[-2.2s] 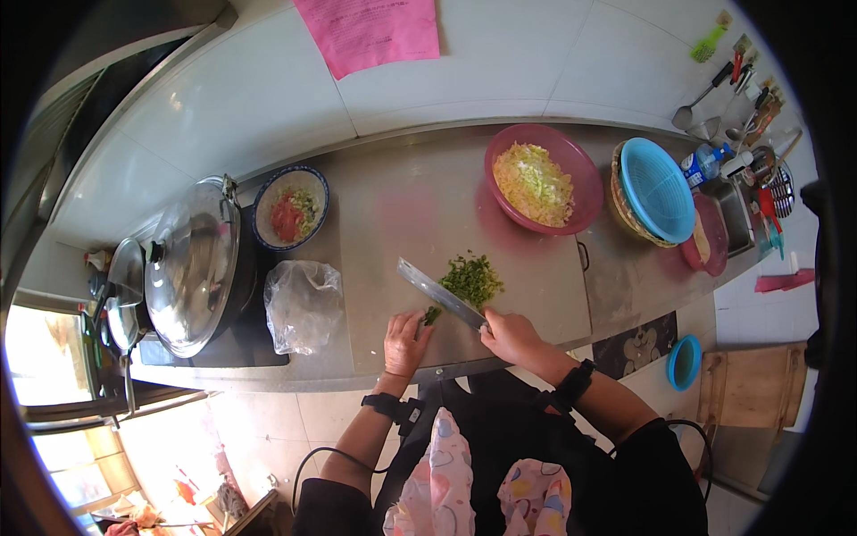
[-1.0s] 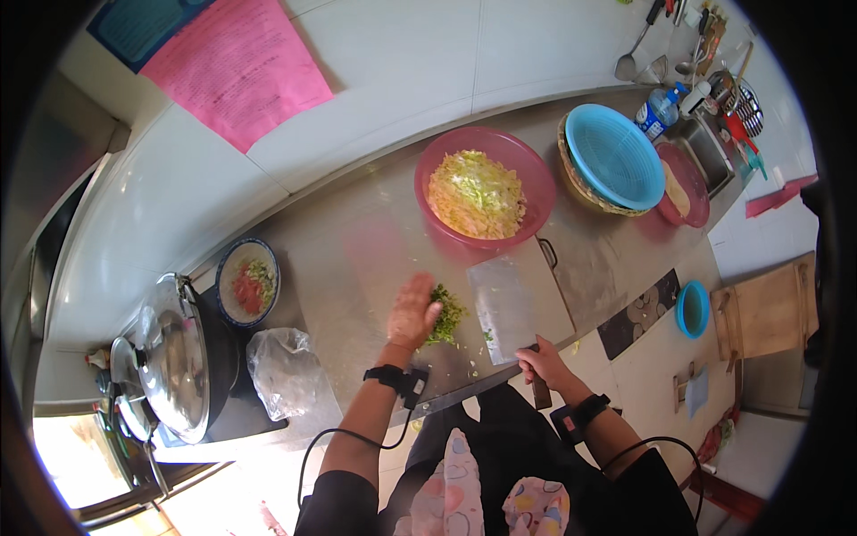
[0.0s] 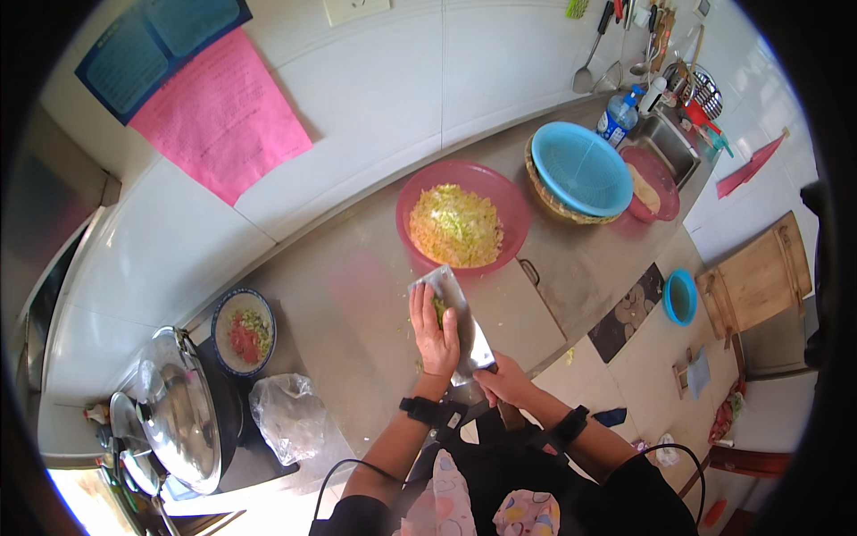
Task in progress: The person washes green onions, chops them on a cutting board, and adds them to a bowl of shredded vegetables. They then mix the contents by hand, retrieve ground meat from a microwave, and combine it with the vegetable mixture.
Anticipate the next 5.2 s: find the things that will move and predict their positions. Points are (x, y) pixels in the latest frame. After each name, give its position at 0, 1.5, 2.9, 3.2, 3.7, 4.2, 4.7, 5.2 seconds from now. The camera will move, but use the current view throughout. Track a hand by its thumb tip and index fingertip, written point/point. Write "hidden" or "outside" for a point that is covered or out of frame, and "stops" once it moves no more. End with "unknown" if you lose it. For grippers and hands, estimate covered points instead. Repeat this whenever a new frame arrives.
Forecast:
steel cleaver with wooden handle: (463, 332) (543, 329) (466, 381) (529, 276) (514, 320) (498, 334) (498, 334) (529, 337)
chopped green onions: (441, 310) (459, 221) stops
left hand: (454, 310)/(430, 288) (399, 339)/(375, 315) (459, 348)/(422, 328) (478, 224)/(463, 196) (375, 219)/(412, 212) (385, 178)/(422, 151) (397, 284)/(383, 264) (511, 365)/(511, 332)
right hand: (477, 371)/(477, 367) (568, 358)/(569, 355) (479, 408)/(480, 403) (540, 332)/(538, 326) (534, 360)/(543, 330) (519, 326)/(518, 294) (538, 336)/(546, 310) (564, 364)/(568, 348)

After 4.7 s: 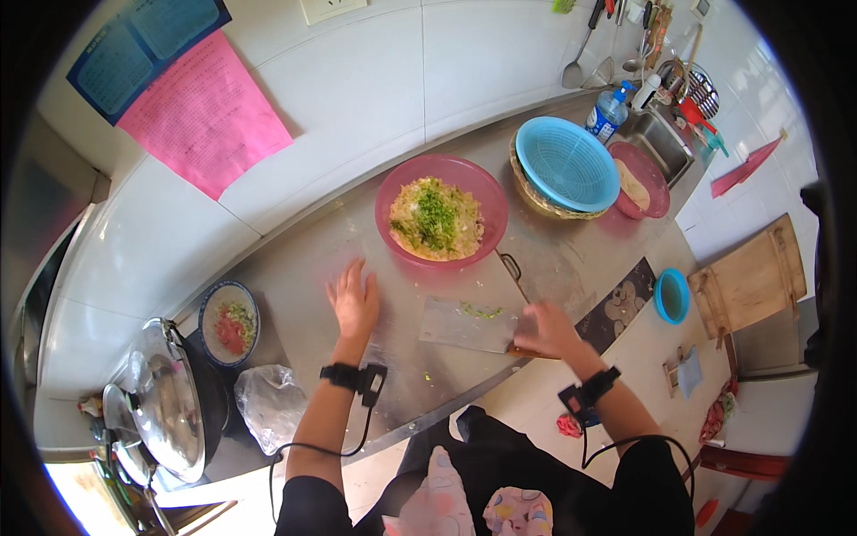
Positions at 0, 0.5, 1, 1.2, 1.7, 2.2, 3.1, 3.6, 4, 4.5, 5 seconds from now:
steel cleaver with wooden handle: (477, 328) (508, 332) (532, 245) (553, 264) (537, 289) (567, 285) (543, 282) (552, 280) stops
chopped green onions: (434, 217) (434, 217) (434, 217) (434, 217) (434, 217) (434, 217) (434, 217) (434, 217) (434, 217) (409, 265) (457, 180)
pink bowl of shredded vegetables: (441, 212) (441, 212) (441, 212) (441, 212) (441, 212) (441, 212) (411, 300) (411, 298) (411, 298) (420, 266) (466, 182)
blue-rimmed ceramic bowl: (230, 323) (230, 323) (230, 323) (230, 323) (230, 323) (230, 323) (230, 323) (230, 323) (230, 323) (234, 322) (284, 317)
ground meat with chopped seasonings: (233, 328) (233, 328) (233, 328) (233, 328) (233, 328) (233, 328) (233, 328) (233, 328) (233, 328) (236, 329) (282, 319)
left hand: (377, 277)/(363, 257) (488, 360)/(488, 326) (515, 239)/(506, 203) (443, 219)/(432, 192) (479, 316)/(481, 277) (400, 240)/(375, 236) (362, 316)/(352, 300) (366, 315)/(355, 301) (256, 373)/(262, 367) (249, 349)/(250, 341) (288, 363)/(288, 356)
right hand: (518, 331)/(527, 305) (545, 360)/(549, 344) (574, 281)/(577, 262) (600, 306)/(604, 289) (552, 351)/(552, 345) (571, 339)/(582, 312) (568, 320)/(572, 298) (585, 350)/(585, 339) (478, 337)/(471, 330) (471, 305)/(466, 297) (495, 213)/(491, 216)

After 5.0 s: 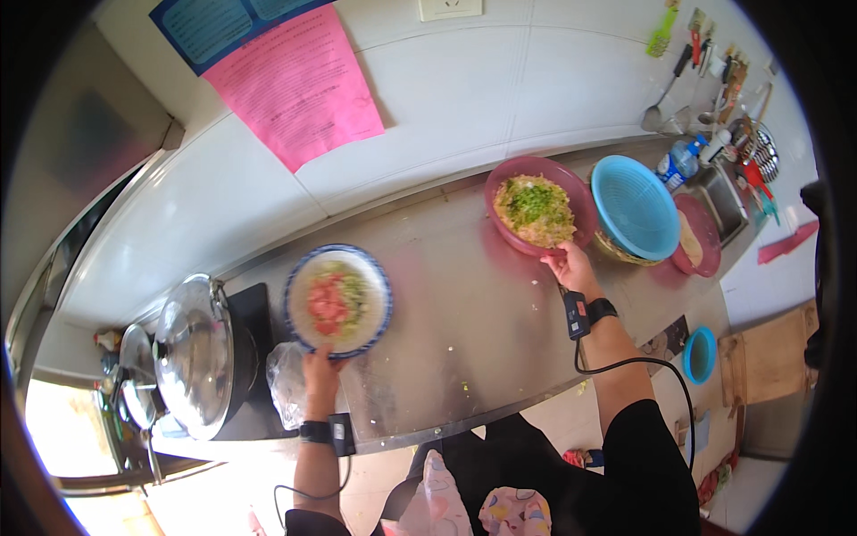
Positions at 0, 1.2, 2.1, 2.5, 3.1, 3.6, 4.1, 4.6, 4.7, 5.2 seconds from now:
blue-rimmed ceramic bowl: (337, 300) (465, 322) stops
ground meat with chopped seasonings: (335, 301) (464, 323) (462, 322) (464, 324) (462, 322) (467, 321) (455, 311) (458, 309) (463, 306) (463, 321)
left hand: (330, 344)/(331, 338) (443, 322)/(445, 311) (441, 326)/(437, 318) (441, 330)/(440, 320) (434, 323)/(438, 317) (447, 318)/(441, 310) (482, 326)/(479, 322) (481, 330)/(474, 329) (479, 326)/(472, 325) (448, 326)/(438, 321)
right hand: (560, 242)/(556, 244) (598, 383)/(592, 374) (587, 413)/(583, 403) (590, 402)/(586, 394) (593, 384)/(588, 377) (593, 388)/(588, 382) (594, 401)/(590, 393) (591, 397)/(587, 389) (593, 394)/(589, 386) (585, 389)/(580, 383)

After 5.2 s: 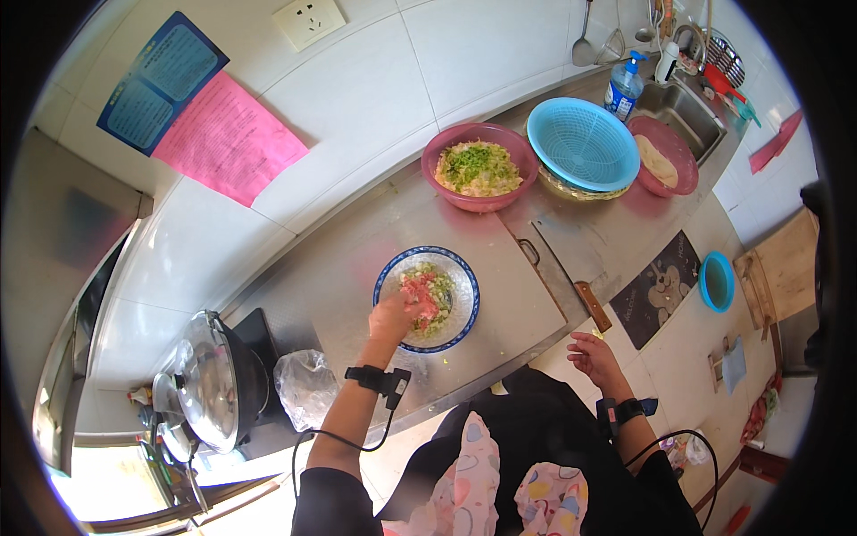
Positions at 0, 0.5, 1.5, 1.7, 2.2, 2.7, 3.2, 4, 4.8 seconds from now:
left hand: (418, 306)/(410, 304) (404, 298)/(403, 293) (415, 304)/(403, 297) (412, 299)/(404, 294) (401, 290)/(400, 289) (413, 299)/(419, 285) (402, 307)/(399, 297) (433, 301)/(432, 288) (433, 293)/(435, 286)
right hand: (580, 341)/(574, 336) (584, 344)/(578, 339) (586, 346)/(580, 341) (586, 346)/(581, 340) (585, 345)/(580, 339) (584, 347)/(579, 343) (584, 351)/(578, 346) (588, 349)/(583, 344) (594, 351)/(589, 346)

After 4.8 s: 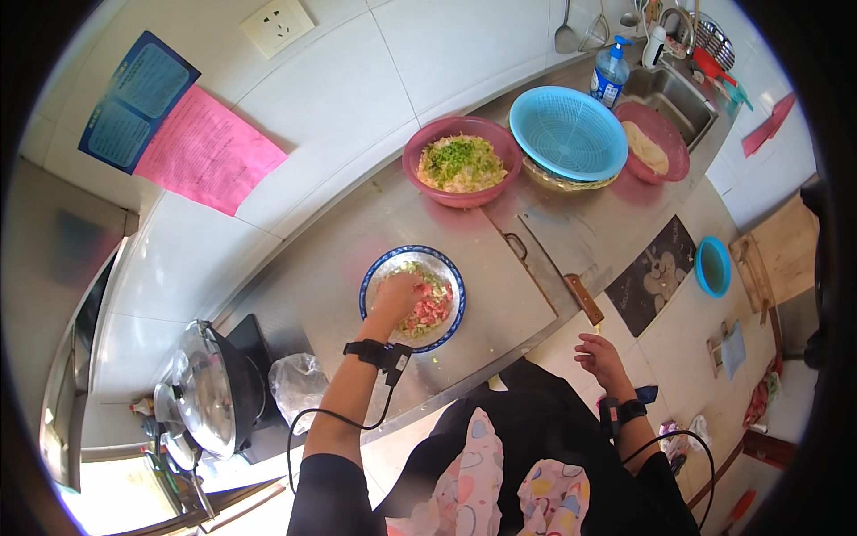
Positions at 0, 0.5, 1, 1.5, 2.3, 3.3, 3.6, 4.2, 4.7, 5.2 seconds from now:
left hand: (421, 291)/(422, 285) (414, 308)/(414, 297) (394, 302)/(396, 293) (416, 292)/(417, 272) (676, 338)/(677, 338) (583, 321)/(580, 311) (412, 329)/(405, 320) (411, 300)/(414, 294) (411, 291)/(408, 280) (387, 287)/(387, 283)
right hand: (587, 343)/(582, 338) (579, 337)/(574, 332) (591, 357)/(587, 351) (590, 449)/(589, 445) (625, 486)/(623, 482) (693, 407)/(692, 407) (673, 351)/(670, 346) (647, 372)/(644, 367) (649, 363)/(646, 357) (641, 378)/(639, 373)

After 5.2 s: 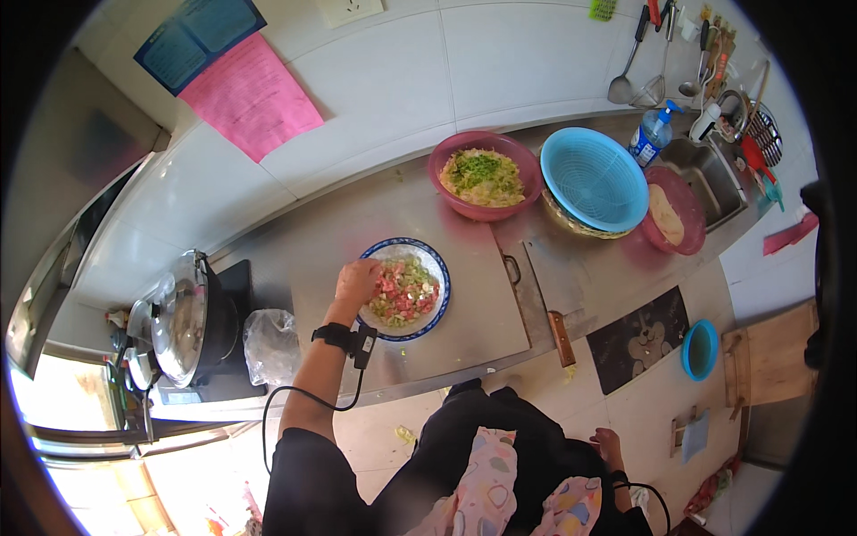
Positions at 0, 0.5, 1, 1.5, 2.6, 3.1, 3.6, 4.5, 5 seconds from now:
left hand: (380, 271)/(382, 268) (385, 290)/(388, 285) (389, 287)/(389, 285) (402, 299)/(404, 295) (399, 293)/(402, 290) (414, 296)/(413, 290) (429, 294)/(429, 282) (396, 299)/(387, 289) (400, 288)/(398, 278)
right hand: (597, 434)/(596, 428) (595, 431)/(594, 426) (596, 433)/(595, 429) (596, 427)/(596, 421) (595, 400)/(594, 391) (594, 409)/(594, 400) stops

